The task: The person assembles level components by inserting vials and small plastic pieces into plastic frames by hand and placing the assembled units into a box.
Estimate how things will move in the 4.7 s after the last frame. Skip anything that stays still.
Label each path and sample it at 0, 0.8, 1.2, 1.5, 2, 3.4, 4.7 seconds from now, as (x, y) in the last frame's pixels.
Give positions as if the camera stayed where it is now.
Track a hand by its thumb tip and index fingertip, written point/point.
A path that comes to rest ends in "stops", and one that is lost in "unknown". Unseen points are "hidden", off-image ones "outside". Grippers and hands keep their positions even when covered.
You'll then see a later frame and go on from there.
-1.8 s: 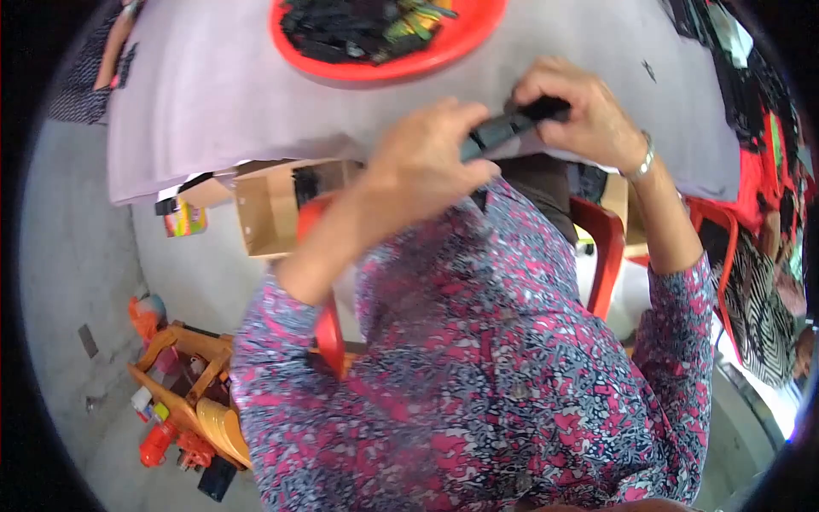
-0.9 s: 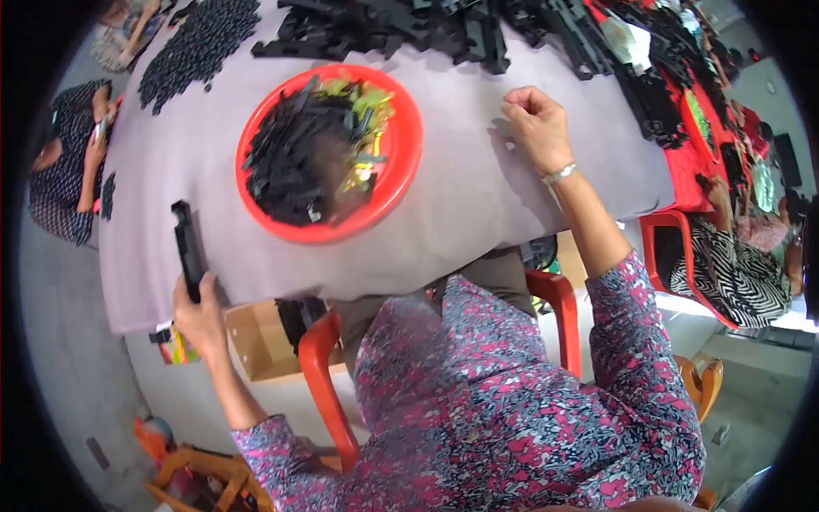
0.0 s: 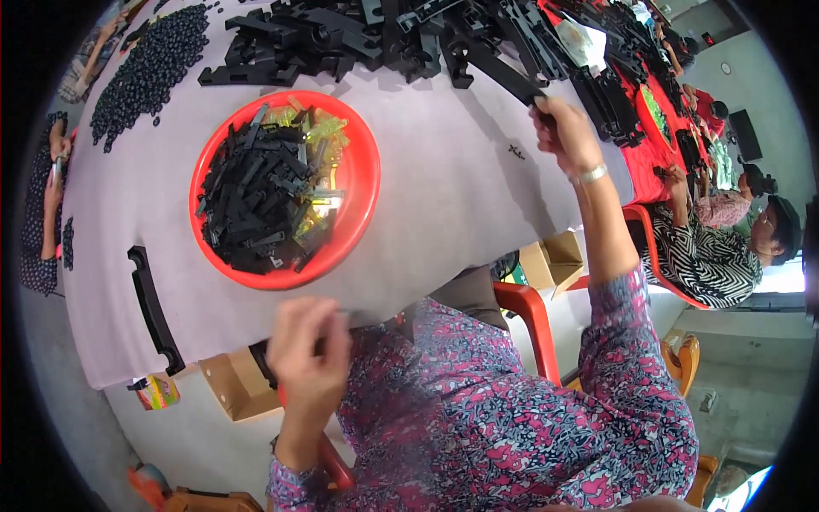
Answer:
black plastic level frame: (507, 78) (309, 296) (318, 284) (319, 281) (330, 279) (350, 284) (366, 291)
yellow-green level vial: hidden hidden hidden hidden (352, 210) hidden (357, 281)
left hand: (334, 313)/(331, 306) (310, 293)/(323, 281) (307, 295)/(328, 276) (309, 291)/(327, 274) (310, 283)/(343, 260) (338, 289)/(354, 261) (343, 284)/(377, 281)
right hand: (538, 100)/(531, 116) (397, 263)/(394, 260) (354, 177)/(348, 169) (336, 186)/(338, 178) (370, 220)/(393, 214) (362, 294)/(363, 291) (381, 292)/(384, 290)

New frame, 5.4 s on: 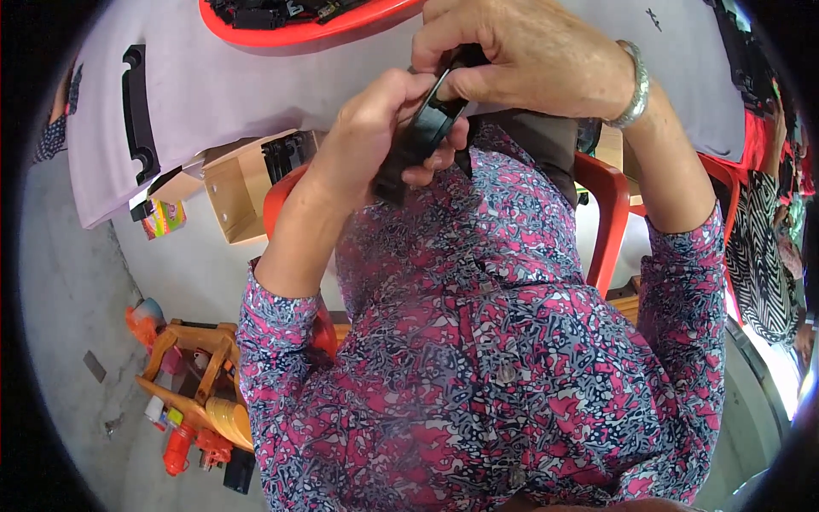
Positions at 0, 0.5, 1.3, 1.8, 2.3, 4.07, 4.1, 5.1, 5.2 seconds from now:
black plastic level frame: (433, 118) (421, 108) (417, 101) (417, 100) (417, 103) (432, 101) (433, 101) (447, 101) (447, 101)
yellow-green level vial: (442, 92) (427, 98) (423, 93) hidden hidden (435, 91) (436, 90) (453, 90) (454, 87)
left hand: (415, 71)/(463, 114) (414, 108)/(434, 109) (399, 96)/(397, 132) (401, 95)/(408, 118) (402, 99)/(410, 119) (424, 109)/(417, 110) (426, 106)/(417, 108) (429, 109)/(425, 110) (431, 105)/(426, 107)
right hand: (468, 80)/(459, 68) (438, 77)/(449, 72) (432, 75)/(439, 69) (429, 74)/(443, 66) (430, 71)/(447, 63) (460, 68)/(443, 67) (460, 68)/(442, 67) (476, 30)/(452, 35) (459, 74)/(440, 66)

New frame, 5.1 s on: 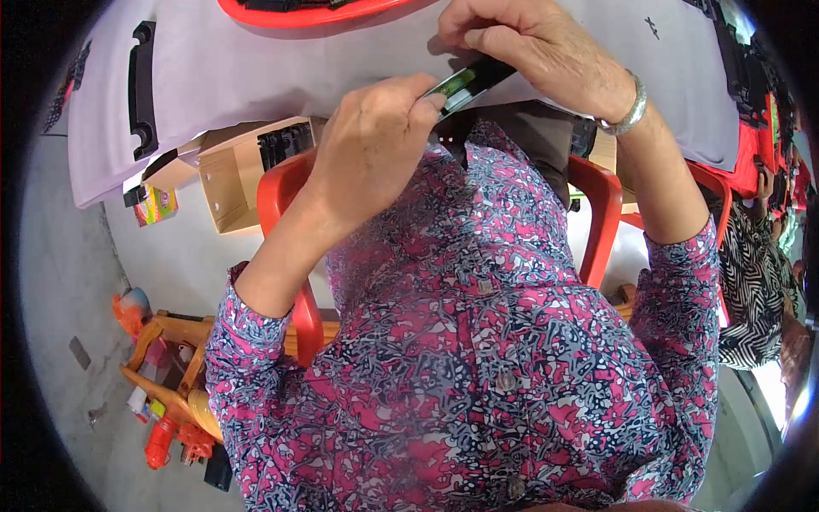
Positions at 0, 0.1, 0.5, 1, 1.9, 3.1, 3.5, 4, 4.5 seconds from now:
black plastic level frame: (450, 93) (450, 94) (456, 93) (457, 81) (443, 80) (436, 95) (443, 96) (451, 92) (468, 95)
yellow-green level vial: (457, 83) (458, 81) (466, 80) (467, 69) (449, 69) (436, 85) (447, 80) (463, 74) hidden
left hand: (432, 100)/(427, 103) (434, 96)/(429, 99) (434, 90)/(430, 86) (436, 80)/(421, 82) (428, 75)/(404, 91) (420, 95)/(422, 81) (425, 86)/(430, 71) (422, 100)/(425, 90) (465, 105)/(469, 91)
right hand: (484, 26)/(460, 30) (464, 69)/(446, 60) (441, 55)/(467, 66) (440, 55)/(463, 67) (484, 67)/(478, 67) (456, 78)/(470, 79) (454, 72)/(471, 74) (499, 57)/(496, 28) (479, 73)/(478, 60)

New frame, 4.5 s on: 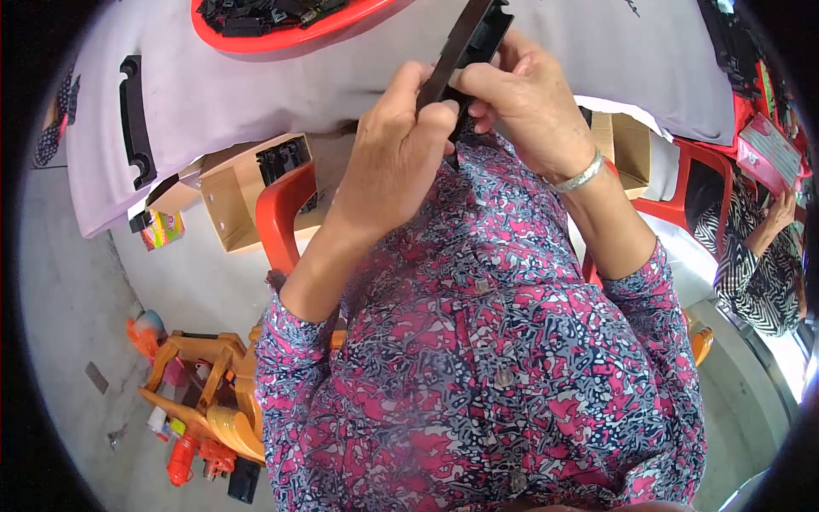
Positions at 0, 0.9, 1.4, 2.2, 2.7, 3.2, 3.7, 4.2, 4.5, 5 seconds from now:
black plastic level frame: (448, 92) (455, 91) (478, 92) (497, 117) (502, 115) (494, 110) (463, 100) (357, 82) stops
yellow-green level vial: hidden hidden (469, 74) (486, 106) (492, 107) (482, 105) (442, 103) hidden hidden hidden
left hand: (444, 102)/(449, 88) (435, 81)/(461, 103) (469, 103)/(461, 103) (490, 143)/(477, 108) (504, 151)/(478, 108) (492, 148)/(464, 109) (479, 127)/(467, 119) (353, 79)/(383, 87) (340, 77)/(375, 86) (345, 74)/(382, 83)
right hand: (455, 69)/(454, 56) (456, 81)/(441, 52) (475, 90)/(464, 40) (490, 126)/(481, 74) (504, 115)/(484, 63) (502, 98)/(473, 68) (459, 100)/(443, 68) outside outside outside

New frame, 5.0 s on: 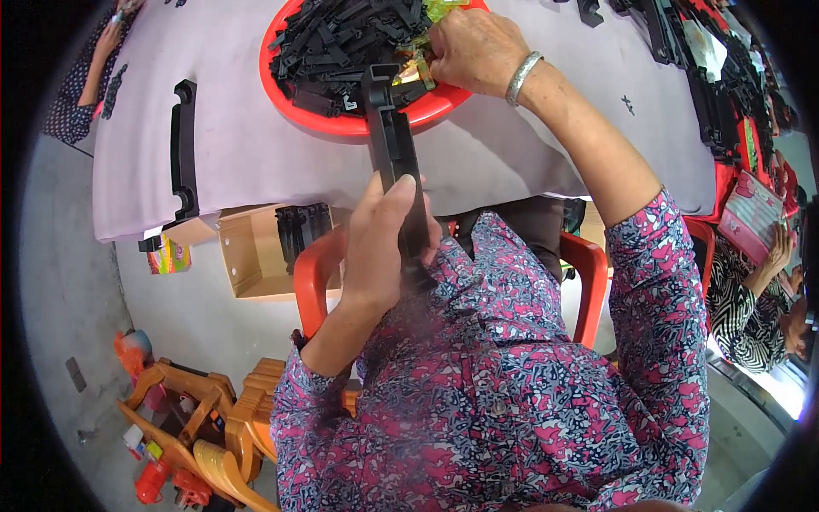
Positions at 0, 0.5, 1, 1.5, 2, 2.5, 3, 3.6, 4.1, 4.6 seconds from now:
black plastic level frame: (402, 175) (403, 175) (410, 178) (401, 174) (399, 164) (399, 171) (413, 170) (478, 218) (479, 230) (472, 229)
small black plastic strip: (448, 49) (448, 49) (445, 51) (471, 66) (485, 114) (473, 171) (480, 177) (512, 185) (491, 224) (483, 221)
left hand: (398, 174)/(421, 182) (404, 176)/(421, 182) (414, 182)/(427, 185) (408, 176)/(420, 181) (445, 180)/(422, 155) (445, 173)/(418, 153) (459, 177)/(433, 154) (488, 250)/(496, 215) (494, 260)/(496, 232) (489, 259)/(490, 219)
right hand: (444, 58)/(452, 54) (469, 42)/(455, 37) (459, 40)/(457, 32) (484, 65)/(470, 58) (493, 114)/(474, 104) (479, 170)/(468, 147) (493, 161)/(491, 162) (532, 152)/(525, 148) (508, 190)/(498, 187) (489, 188)/(484, 192)

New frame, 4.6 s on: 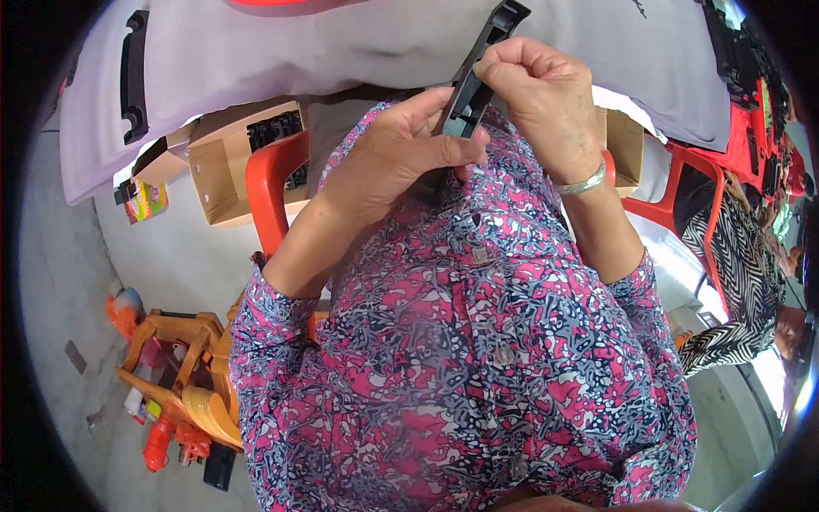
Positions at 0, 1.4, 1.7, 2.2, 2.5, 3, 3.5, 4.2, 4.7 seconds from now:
black plastic level frame: (462, 113) (447, 102) (446, 102) (446, 101) (453, 97) (455, 88) (464, 85) (477, 81) (476, 83)
small black plastic strip: (476, 97) (458, 94) (457, 96) (453, 87) (461, 83) (466, 77) (473, 79) (485, 74) hidden
left hand: (483, 146)/(485, 106) (440, 109)/(436, 107) (438, 108)/(438, 104) (436, 107)/(436, 103) (449, 109)/(441, 103) (457, 93)/(464, 100) (457, 97)/(459, 104) (470, 102)/(465, 108) (464, 115)/(457, 112)
right hand: (484, 67)/(477, 74) (477, 68)/(481, 71) (470, 79)/(473, 70) (458, 105)/(472, 70) (467, 100)/(474, 71) (479, 95)/(474, 69) (484, 100)/(487, 74) (511, 46)/(518, 20) (499, 68)/(502, 52)

